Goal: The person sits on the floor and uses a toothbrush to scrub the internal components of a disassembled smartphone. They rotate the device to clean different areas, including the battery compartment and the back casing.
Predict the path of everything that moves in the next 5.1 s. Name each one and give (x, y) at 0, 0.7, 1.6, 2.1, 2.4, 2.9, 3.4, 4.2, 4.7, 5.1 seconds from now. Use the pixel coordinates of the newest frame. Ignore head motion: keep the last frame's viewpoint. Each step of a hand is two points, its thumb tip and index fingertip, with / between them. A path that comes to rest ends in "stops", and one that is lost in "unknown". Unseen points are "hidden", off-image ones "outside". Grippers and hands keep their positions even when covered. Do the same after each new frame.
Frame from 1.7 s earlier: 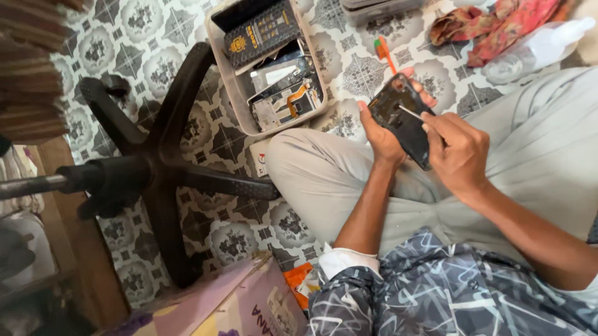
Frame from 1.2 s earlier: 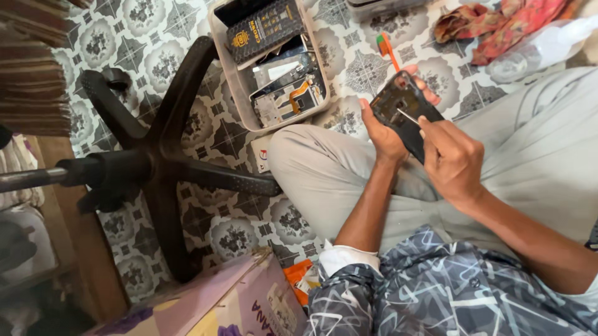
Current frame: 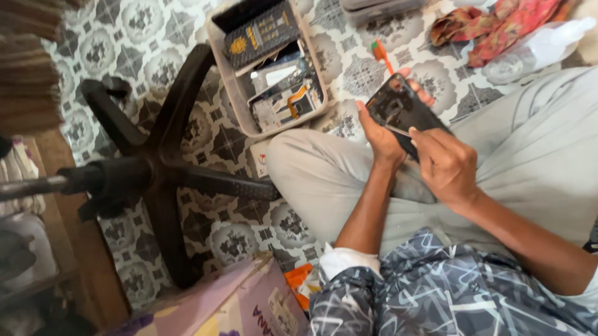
black disassembled smartphone: (408, 118) (407, 116) (404, 107) (409, 113) (408, 113) (404, 118) (405, 122) (412, 128) (398, 124) (404, 126)
orange toothbrush: (388, 63) (391, 61) (385, 54) (386, 60) (386, 62) (383, 68) (399, 62) (414, 66) (395, 63) (406, 65)
thin metal scraping tool: (405, 133) (410, 124) (398, 122) (403, 133) (399, 127) (396, 131) (401, 133) (402, 114) (409, 155) (412, 153)
left hand: (352, 101)/(406, 75) (353, 103)/(409, 77) (349, 100)/(402, 79) (350, 102)/(405, 80) (347, 101)/(400, 77) (347, 101)/(399, 75) (356, 95)/(414, 79) (368, 95)/(421, 89) (353, 91)/(412, 81) (360, 89)/(417, 82)
right hand: (421, 145)/(412, 136) (425, 139)/(417, 130) (421, 146)/(408, 130) (422, 151)/(408, 131) (415, 145)/(403, 128) (408, 138)/(402, 129) (422, 139)/(407, 126) (433, 132)/(418, 118) (432, 157)/(413, 140) (437, 155)/(415, 139)

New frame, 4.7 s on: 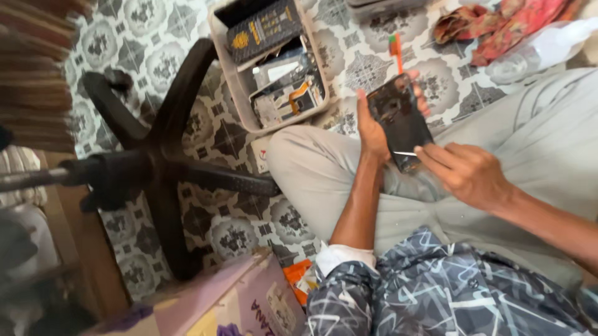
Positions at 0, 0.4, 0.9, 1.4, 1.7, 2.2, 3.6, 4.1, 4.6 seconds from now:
black disassembled smartphone: (401, 123) (407, 125) (392, 116) (383, 110) (397, 114) (402, 121) (399, 119) (396, 116) (401, 111)
orange toothbrush: (399, 62) (410, 64) (378, 57) (357, 58) (382, 57) (393, 62) (416, 119) (431, 116) (421, 125)
thin metal scraping tool: (411, 154) (414, 153) (422, 127) (427, 109) hidden hidden (442, 105) stops
left hand: (357, 89)/(416, 79) (364, 87)/(422, 81) (338, 86)/(394, 69) (330, 89)/(374, 66) (350, 86)/(397, 72) (363, 88)/(407, 78) (355, 93)/(399, 73) (346, 95)/(389, 72) (349, 92)/(390, 70)
right hand: (435, 157)/(416, 139) (440, 155)/(418, 138) (467, 129)/(464, 125) (428, 101)/(424, 93) (417, 97)/(404, 104) (421, 93)/(404, 92) (434, 134)/(431, 127) (445, 140)/(442, 137) (439, 140)/(439, 129)

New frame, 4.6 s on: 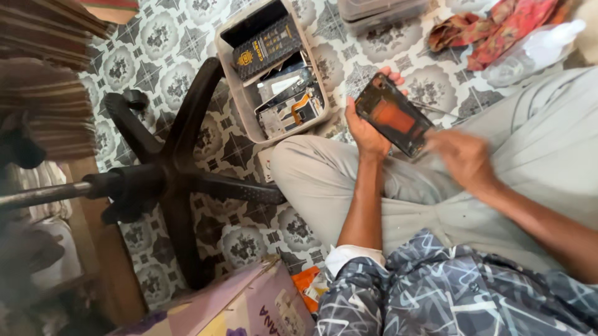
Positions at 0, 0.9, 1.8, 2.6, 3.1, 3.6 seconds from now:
black disassembled smartphone: (395, 116) (394, 114) (357, 109) (361, 114) (372, 112) (380, 115)
orange toothbrush: (416, 129) (405, 102) (426, 140) (428, 133) (426, 120) (439, 133)
left hand: (343, 99)/(383, 77) (342, 96)/(387, 75) (301, 109)/(336, 70) (305, 109)/(340, 72) (315, 106)/(355, 75) (327, 103)/(366, 74)
right hand: (434, 143)/(433, 132) (425, 128)/(421, 124) (455, 162)/(450, 157) (450, 150)/(450, 141) (445, 136)/(446, 129) (463, 150)/(462, 142)

